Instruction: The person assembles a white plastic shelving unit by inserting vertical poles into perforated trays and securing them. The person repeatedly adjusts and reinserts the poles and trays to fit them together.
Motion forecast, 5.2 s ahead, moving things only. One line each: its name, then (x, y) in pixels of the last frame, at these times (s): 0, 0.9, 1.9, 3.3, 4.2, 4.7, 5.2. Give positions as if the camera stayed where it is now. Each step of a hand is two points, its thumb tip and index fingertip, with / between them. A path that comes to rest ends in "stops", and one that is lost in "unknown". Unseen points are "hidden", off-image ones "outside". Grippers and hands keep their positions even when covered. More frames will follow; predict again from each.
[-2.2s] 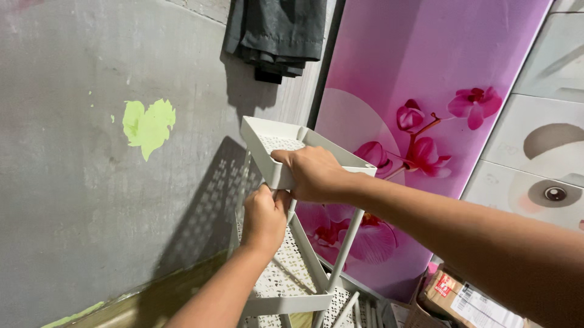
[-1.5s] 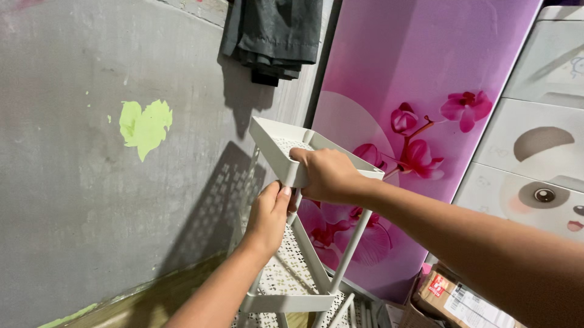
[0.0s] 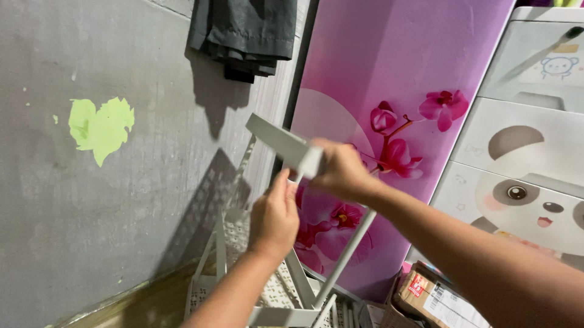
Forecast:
white plastic shelving unit: (265, 269) (252, 260) (243, 256) (241, 259) (246, 261) (219, 270) (216, 264)
white perforated tray: (297, 150) (359, 153) (371, 262) (345, 315) (327, 315) (319, 321) (308, 296)
left hand: (291, 184)/(289, 171) (241, 170)/(236, 194) (228, 175)/(209, 167) (318, 304)/(308, 309) (246, 301)/(238, 287) (234, 305)/(232, 307) (276, 295)/(249, 267)
right hand: (304, 183)/(300, 156) (365, 194)/(372, 165) (371, 261)/(378, 236) outside outside outside (333, 307)/(336, 308)

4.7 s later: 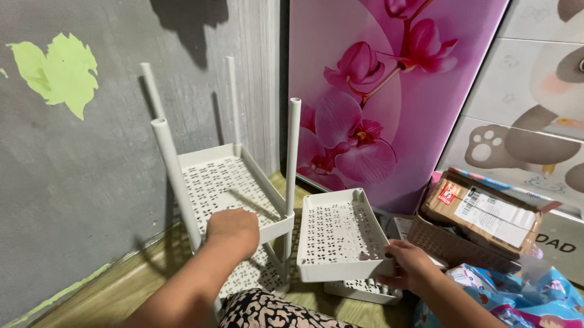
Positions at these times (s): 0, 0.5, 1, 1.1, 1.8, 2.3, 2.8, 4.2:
white perforated tray: (339, 234) (328, 204) (305, 193) (303, 194) (299, 197) (263, 212) stops
left hand: (245, 232)/(245, 233) (286, 218)/(256, 194) (281, 214)/(258, 200) (283, 215)/(259, 201) (285, 223)/(268, 213) (284, 225)/(258, 212) (280, 245)/(260, 229) (283, 242)/(256, 238)
right hand: (386, 247)/(385, 243) (356, 219)/(359, 219) (332, 210)/(335, 210) (332, 213)/(330, 209) (327, 235)/(328, 224) (321, 210)/(320, 202) (281, 181)/(284, 191) (279, 192)/(285, 204)

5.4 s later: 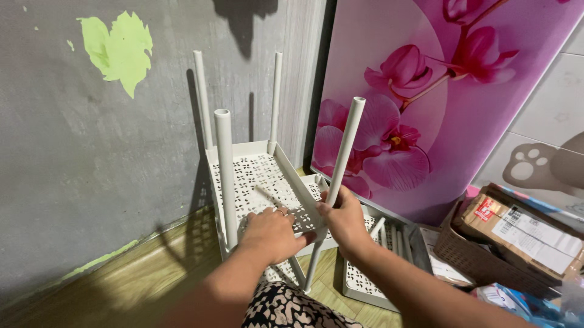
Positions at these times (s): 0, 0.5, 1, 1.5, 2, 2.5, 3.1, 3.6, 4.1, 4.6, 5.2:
white plastic pole: (344, 155) (344, 155) (341, 156) (342, 158) (346, 152) (345, 156) (346, 155) (348, 154) (348, 159) (366, 125) (381, 239)
left hand: (316, 239)/(286, 227) (316, 237)/(286, 229) (314, 238)/(285, 229) (323, 199)/(314, 182) (339, 206)/(330, 201) (344, 203)/(339, 207) (339, 204)/(336, 206) (325, 235)/(312, 225) (330, 234)/(313, 230) (332, 233)/(298, 242) (327, 223)/(304, 220)
right hand: (318, 202)/(320, 197) (326, 208)/(325, 205) (319, 208)/(329, 216) (318, 230)/(322, 220) (319, 230)/(317, 223) (323, 230)/(316, 230) (321, 231)/(317, 230) (326, 227)/(323, 217) (324, 229)/(326, 219) (330, 207)/(335, 199) (392, 207)/(394, 210)

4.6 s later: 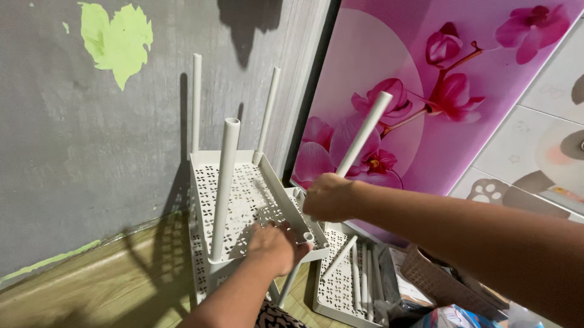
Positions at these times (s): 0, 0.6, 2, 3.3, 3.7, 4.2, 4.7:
white plastic pole: (358, 146) (359, 253) (361, 253) (342, 275) stops
left hand: (314, 244)/(279, 252) (310, 234)/(287, 230) (314, 233)/(289, 231) (314, 233)/(286, 234) (308, 233)/(292, 238) (274, 213)/(274, 220) (246, 222)/(243, 203)
right hand: (314, 220)/(319, 212) (370, 225)/(372, 227) (370, 258)/(372, 257) (365, 274)/(364, 275) (338, 254)/(337, 252) (297, 241)/(294, 233) (295, 258)/(286, 237)

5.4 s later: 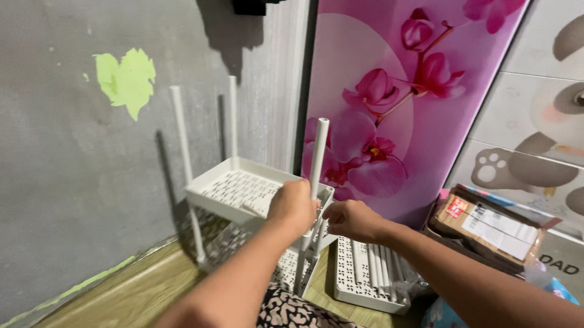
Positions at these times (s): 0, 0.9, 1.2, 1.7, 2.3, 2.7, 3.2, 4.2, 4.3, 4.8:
white plastic shelving unit: (251, 200) (250, 209) (238, 220) stops
left hand: (319, 203)/(309, 201) (290, 240)/(288, 239) (297, 242)/(290, 238) (298, 240)/(285, 230) (295, 242)/(282, 233) (303, 242)/(285, 233) (301, 241)/(287, 233) (294, 242)/(286, 241) (297, 242)/(286, 240) (302, 241)/(290, 232)
right hand: (330, 229)/(326, 218) (322, 228)/(329, 228) (330, 220)/(338, 215) (329, 213)/(338, 209) (329, 218)/(334, 208) (319, 214)/(333, 224) (323, 204)/(326, 209) (329, 184)/(325, 195) (327, 189)/(326, 199) (318, 207)/(327, 204)

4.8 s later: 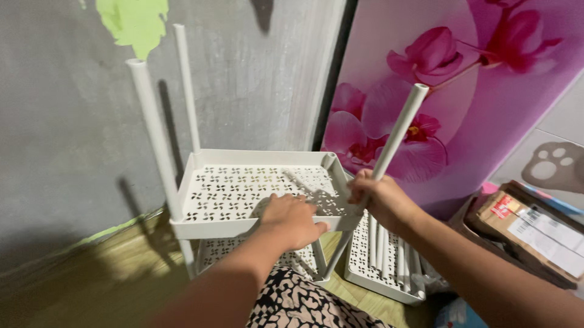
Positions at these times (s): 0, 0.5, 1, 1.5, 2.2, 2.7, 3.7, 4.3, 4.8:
white plastic shelving unit: (260, 195) (256, 196) (255, 197) (257, 199) (265, 200) (258, 207) (268, 209) (262, 205) (258, 205)
left hand: (329, 226)/(315, 212) (388, 183)/(374, 195) (372, 166)/(362, 191) (371, 199)/(375, 194) (400, 188)/(377, 205) (385, 171)/(377, 192) (368, 219)/(353, 179) (340, 247)/(336, 227) (336, 252)/(324, 237)
right hand: (351, 189)/(363, 187) (340, 233)/(339, 219) (326, 224)/(327, 225) (334, 226)/(328, 228) (329, 232)/(326, 237) (332, 246)/(335, 248) (357, 183)/(344, 188) (356, 181)/(357, 191) (351, 181)/(360, 198)

